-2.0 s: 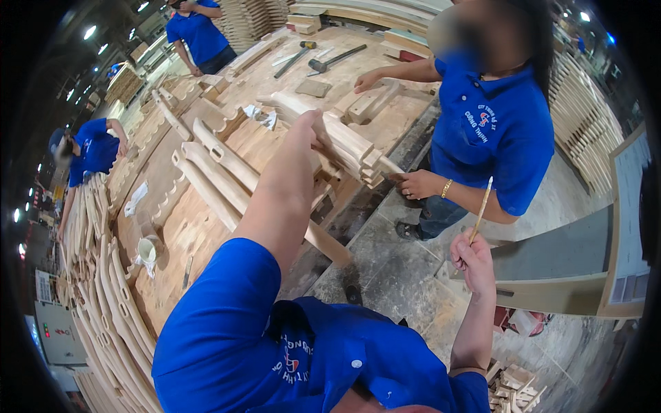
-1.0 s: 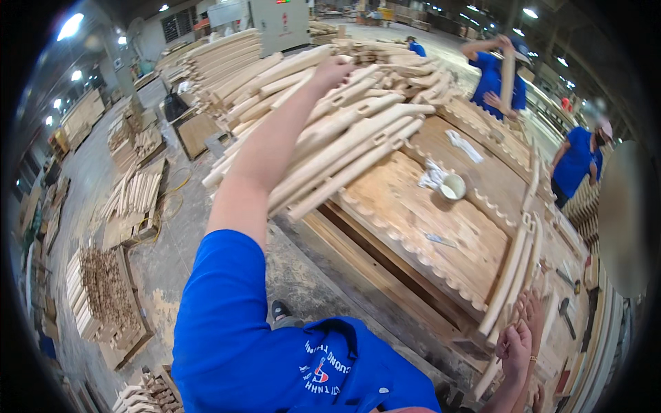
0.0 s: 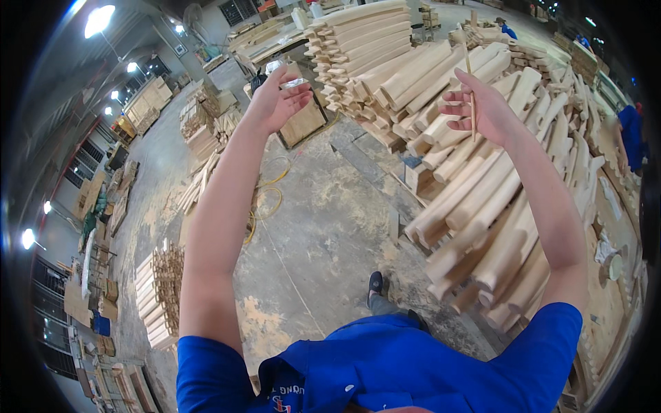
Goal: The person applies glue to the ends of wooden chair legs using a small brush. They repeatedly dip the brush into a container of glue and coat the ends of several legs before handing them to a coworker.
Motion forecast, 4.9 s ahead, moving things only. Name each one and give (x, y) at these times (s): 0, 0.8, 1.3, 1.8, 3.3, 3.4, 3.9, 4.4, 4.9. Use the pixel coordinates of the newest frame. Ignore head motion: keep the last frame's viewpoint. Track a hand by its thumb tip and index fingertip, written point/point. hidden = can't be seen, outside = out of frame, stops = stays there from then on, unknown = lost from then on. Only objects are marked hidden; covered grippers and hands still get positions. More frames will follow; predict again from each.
thin wooden glue brush: (472, 98) (385, 17) (348, 27) (256, 70) hidden hidden hidden hidden hidden
bundle of three curved wooden chair parts: (359, 14) (344, 19) (359, 59) (324, 159) hidden hidden hidden hidden hidden
left hand: (286, 66)/(296, 78) (324, 27)/(330, 39) (307, 65)/(322, 78) (271, 125)/(303, 109) (629, 299)/(638, 247) (627, 295)/(636, 247) (627, 303)/(634, 251) (624, 308)/(631, 258) (624, 307)/(630, 253)
right hand: (457, 70)/(457, 89) (364, 10)/(382, 22) (358, 25)/(363, 34) (258, 88)/(309, 78) unknown

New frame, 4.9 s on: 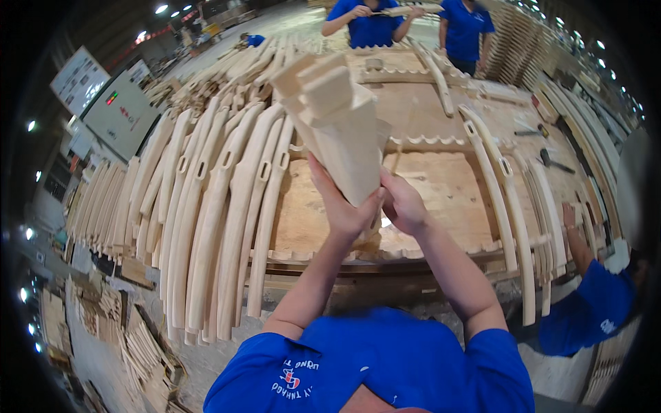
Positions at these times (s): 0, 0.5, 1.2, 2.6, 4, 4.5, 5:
thin wooden glue brush: (395, 165) (394, 151) (390, 168) (374, 159) (356, 210) (351, 183) (354, 210)
bundle of three curved wooden chair parts: (341, 139) (261, 187) (227, 207) (216, 210) (214, 213) (207, 207) (209, 206)
left hand: (379, 189)/(306, 154) (219, 210)/(236, 167) (175, 224)/(182, 197) (172, 208)/(179, 203) (161, 212)/(166, 207) (155, 210)/(164, 199) (157, 210)/(166, 198)
right hand: (383, 166)/(357, 160) (411, 152)/(413, 153) (398, 173)/(401, 173) (393, 165)/(389, 162) (386, 196)/(391, 195) (370, 181)/(379, 177) (374, 196)/(384, 193)

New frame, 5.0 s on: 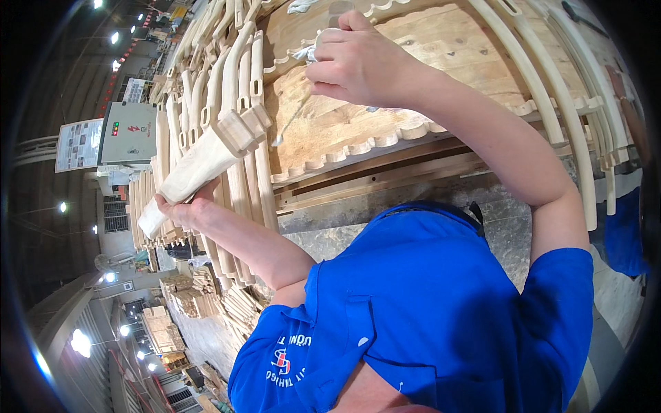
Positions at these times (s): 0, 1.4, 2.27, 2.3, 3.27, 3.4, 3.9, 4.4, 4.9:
thin wooden glue brush: (297, 110) (310, 92) (318, 143) (318, 144) (330, 149) (329, 152) (341, 169) (330, 165) (337, 180)
bundle of three curved wooden chair parts: (201, 165) (188, 204) (194, 226) (194, 227) (191, 225) (192, 226) (188, 218) stops
left hand: (156, 195)/(167, 180) (165, 256)/(135, 201) (129, 244)/(127, 244) (129, 244)/(126, 243) (130, 249)/(124, 241) (129, 248)/(123, 241) (135, 251)/(122, 235) (130, 254)/(119, 240) (128, 238)/(121, 232)
right hand: (315, 85)/(327, 77) (350, 79)/(367, 80) (358, 135)/(373, 134) (359, 135)/(374, 135) (360, 142)/(377, 141) (364, 145)/(378, 144) (382, 153)/(395, 150) (361, 162)/(375, 159) (372, 173)/(384, 168)

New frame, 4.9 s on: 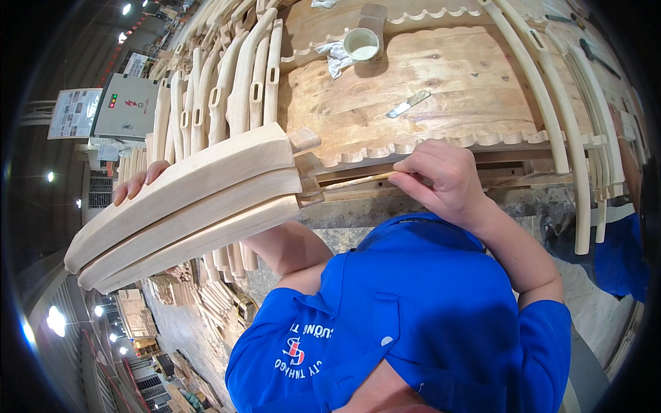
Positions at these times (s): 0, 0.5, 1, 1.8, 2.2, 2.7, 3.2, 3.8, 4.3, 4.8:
thin wooden glue brush: (362, 181) (366, 157) (368, 40) (393, 46) (396, 41) (400, 47) (311, 4) (295, 14) (310, 23) (316, 35)
bundle of three curved wooden chair parts: (191, 204) (177, 211) (96, 209) (123, 142) (146, 133) (157, 131) (171, 133) (171, 150) (179, 150) (179, 151)
left hand: (119, 217)/(113, 209) (147, 272)/(115, 236) (109, 192)/(82, 217) (148, 174)/(91, 193) (151, 165)/(111, 169) (155, 166)/(128, 157) (165, 168)/(149, 153) (165, 178)/(154, 168) (172, 181)/(162, 171) (172, 180)/(166, 166)
right hand: (399, 178)/(410, 176) (414, 149)/(415, 148) (391, 34)/(389, 34) (405, 52)/(411, 53) (410, 42)/(414, 42) (414, 42)/(416, 43) outside outside (370, 7)/(378, 7) (376, 19)/(384, 18)

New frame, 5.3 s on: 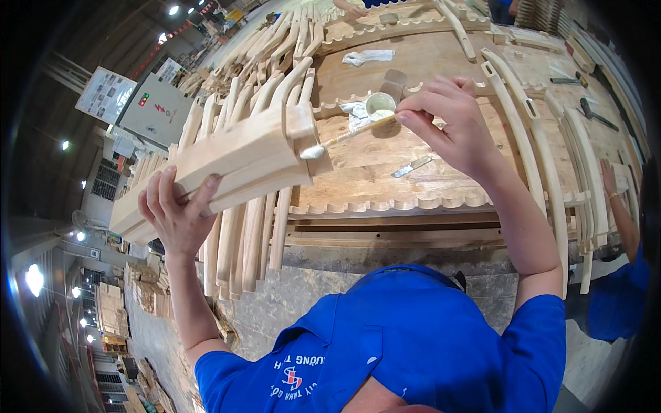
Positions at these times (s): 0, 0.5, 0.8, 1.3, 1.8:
thin wooden glue brush: (362, 130) (353, 100) (352, 105) (362, 124) (363, 127)
right hand: (405, 115)/(408, 115) (387, 93)/(395, 99) (386, 98)/(394, 100) (402, 113)/(407, 114) (399, 119)/(406, 120)

